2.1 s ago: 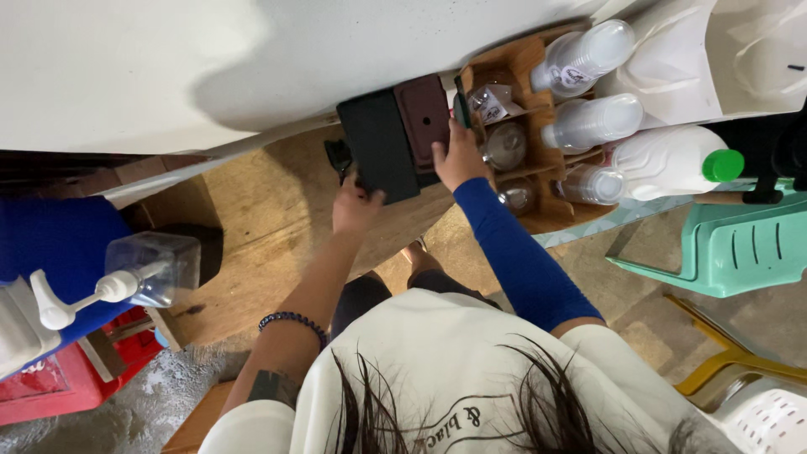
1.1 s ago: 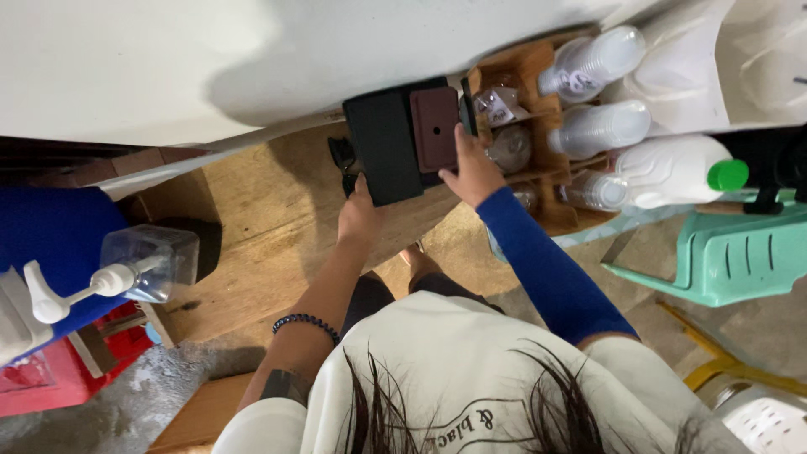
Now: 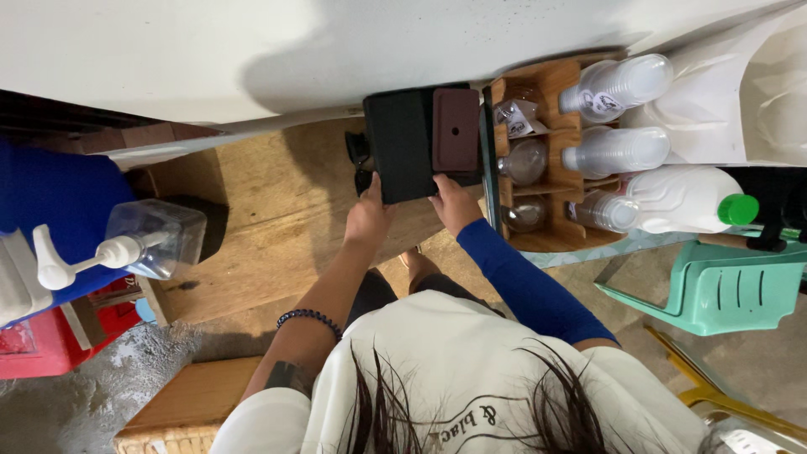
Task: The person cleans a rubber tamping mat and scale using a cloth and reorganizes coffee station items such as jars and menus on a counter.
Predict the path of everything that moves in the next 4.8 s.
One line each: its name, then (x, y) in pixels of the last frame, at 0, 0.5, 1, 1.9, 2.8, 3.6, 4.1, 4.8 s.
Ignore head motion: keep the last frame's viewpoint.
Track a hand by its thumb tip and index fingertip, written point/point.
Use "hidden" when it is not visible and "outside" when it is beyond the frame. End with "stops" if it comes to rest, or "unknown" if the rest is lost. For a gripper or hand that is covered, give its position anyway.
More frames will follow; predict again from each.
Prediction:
maroon rectangular case: (455, 130) (455, 130) (455, 128) (444, 109) hidden hidden hidden hidden
left hand: (396, 209)/(372, 174) (390, 205)/(372, 173) (404, 217)/(366, 172) (396, 259)/(365, 222) outside outside outside outside
right hand: (432, 196)/(437, 177) (426, 196)/(438, 182) (444, 147)/(472, 116) (421, 109)/(457, 65) outside outside outside outside

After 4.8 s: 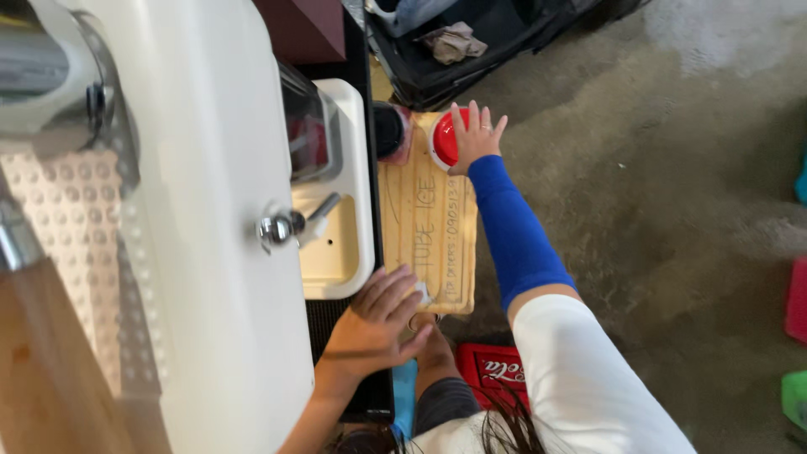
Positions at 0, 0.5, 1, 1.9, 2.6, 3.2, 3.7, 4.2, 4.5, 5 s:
clear jar with red lid: (453, 139) (407, 254) (401, 244) (410, 272) (486, 273) outside outside outside outside outside
reddish jar with black lid: (391, 132) (391, 132) (392, 118) (547, 346) (579, 451) outside outside outside outside outside
left hand: (427, 328)/(416, 294) (426, 322)/(420, 287) (424, 326)/(414, 292) (474, 297)/(459, 269) (503, 299)/(493, 243) outside outside outside outside outside
right hand: (452, 173)/(459, 103) (420, 290)/(385, 254) (377, 143)/(376, 119) (534, 364)/(589, 330) outside/(631, 428) outside outside outside outside outside

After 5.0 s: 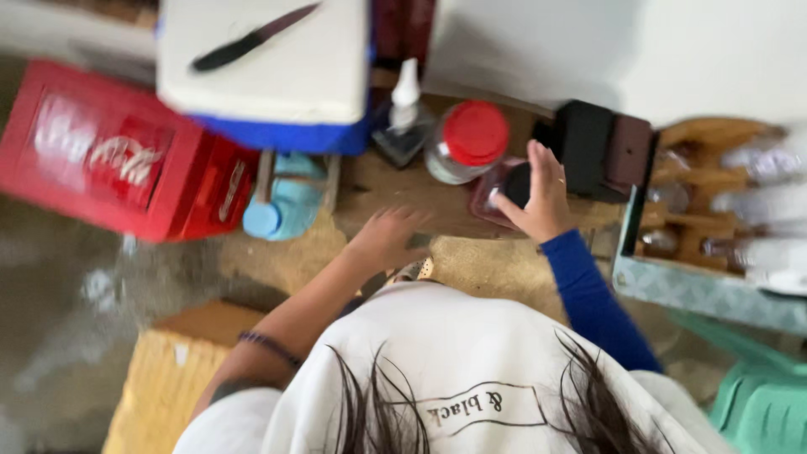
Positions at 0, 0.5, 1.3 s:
reddish jar with black lid: (507, 192) (439, 363) hidden
left hand: (429, 255)/(428, 209) (227, 372)/(222, 365) outside
right hand: (490, 204)/(525, 147) (241, 374)/(220, 363) outside

